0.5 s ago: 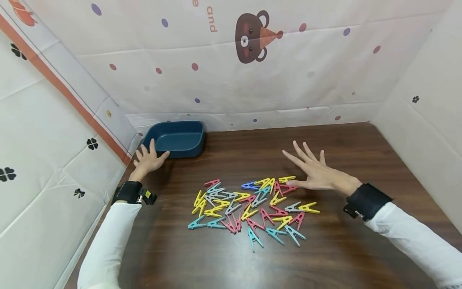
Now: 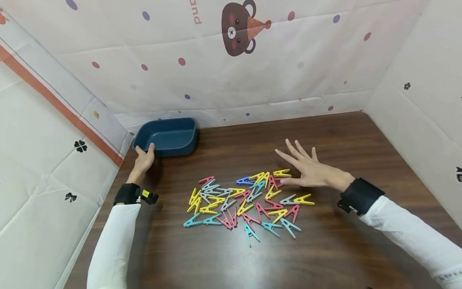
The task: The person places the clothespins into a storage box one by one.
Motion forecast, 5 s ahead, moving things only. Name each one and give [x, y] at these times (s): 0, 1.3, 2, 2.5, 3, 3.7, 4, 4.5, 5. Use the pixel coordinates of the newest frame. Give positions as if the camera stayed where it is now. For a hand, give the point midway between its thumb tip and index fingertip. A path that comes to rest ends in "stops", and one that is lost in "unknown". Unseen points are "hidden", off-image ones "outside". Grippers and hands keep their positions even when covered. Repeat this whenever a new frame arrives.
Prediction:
dark blue storage box: [166, 137] [211, 138] [235, 145] [236, 141] stops
yellow clothespin: [282, 173] [282, 173] [282, 173] hidden hidden [278, 172] [278, 172] [265, 107] [236, 105]
left hand: [142, 145] [190, 145] [217, 141] [217, 142] [217, 142] [218, 142] [218, 140] [220, 140] [222, 139]
right hand: [282, 167] [274, 171] [264, 168] [263, 162] [266, 162] [283, 176] [281, 175] [270, 110] [243, 108]

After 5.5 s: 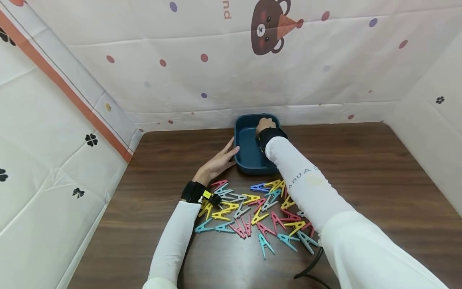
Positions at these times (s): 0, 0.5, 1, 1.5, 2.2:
red clothespin: hidden [301, 191] [301, 191] [301, 195] [290, 126]
right hand: [260, 132] [269, 119] [312, 205] [311, 203] [298, 138]

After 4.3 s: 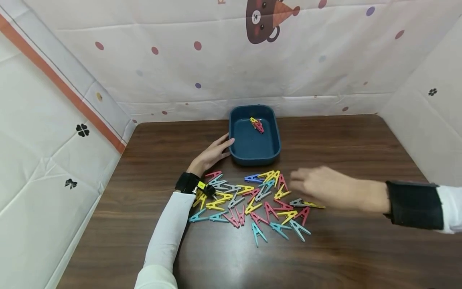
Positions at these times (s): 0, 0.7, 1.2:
yellow clothespin: [313, 205] [310, 200] [282, 119]

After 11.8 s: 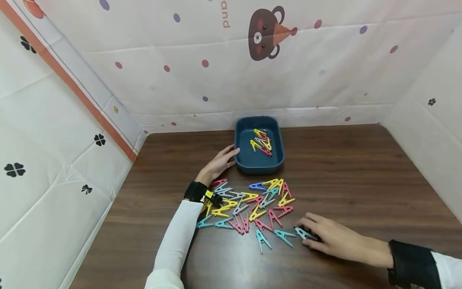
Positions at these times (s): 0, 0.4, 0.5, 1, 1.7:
pale blue clothespin: [305, 234] [288, 171] [272, 128] [258, 114] [258, 136]
right hand: [300, 237] [288, 175] [273, 132] [259, 117] unknown

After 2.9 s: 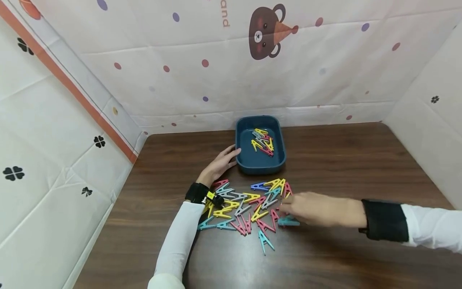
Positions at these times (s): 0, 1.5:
teal clothespin: [288, 222] [257, 135]

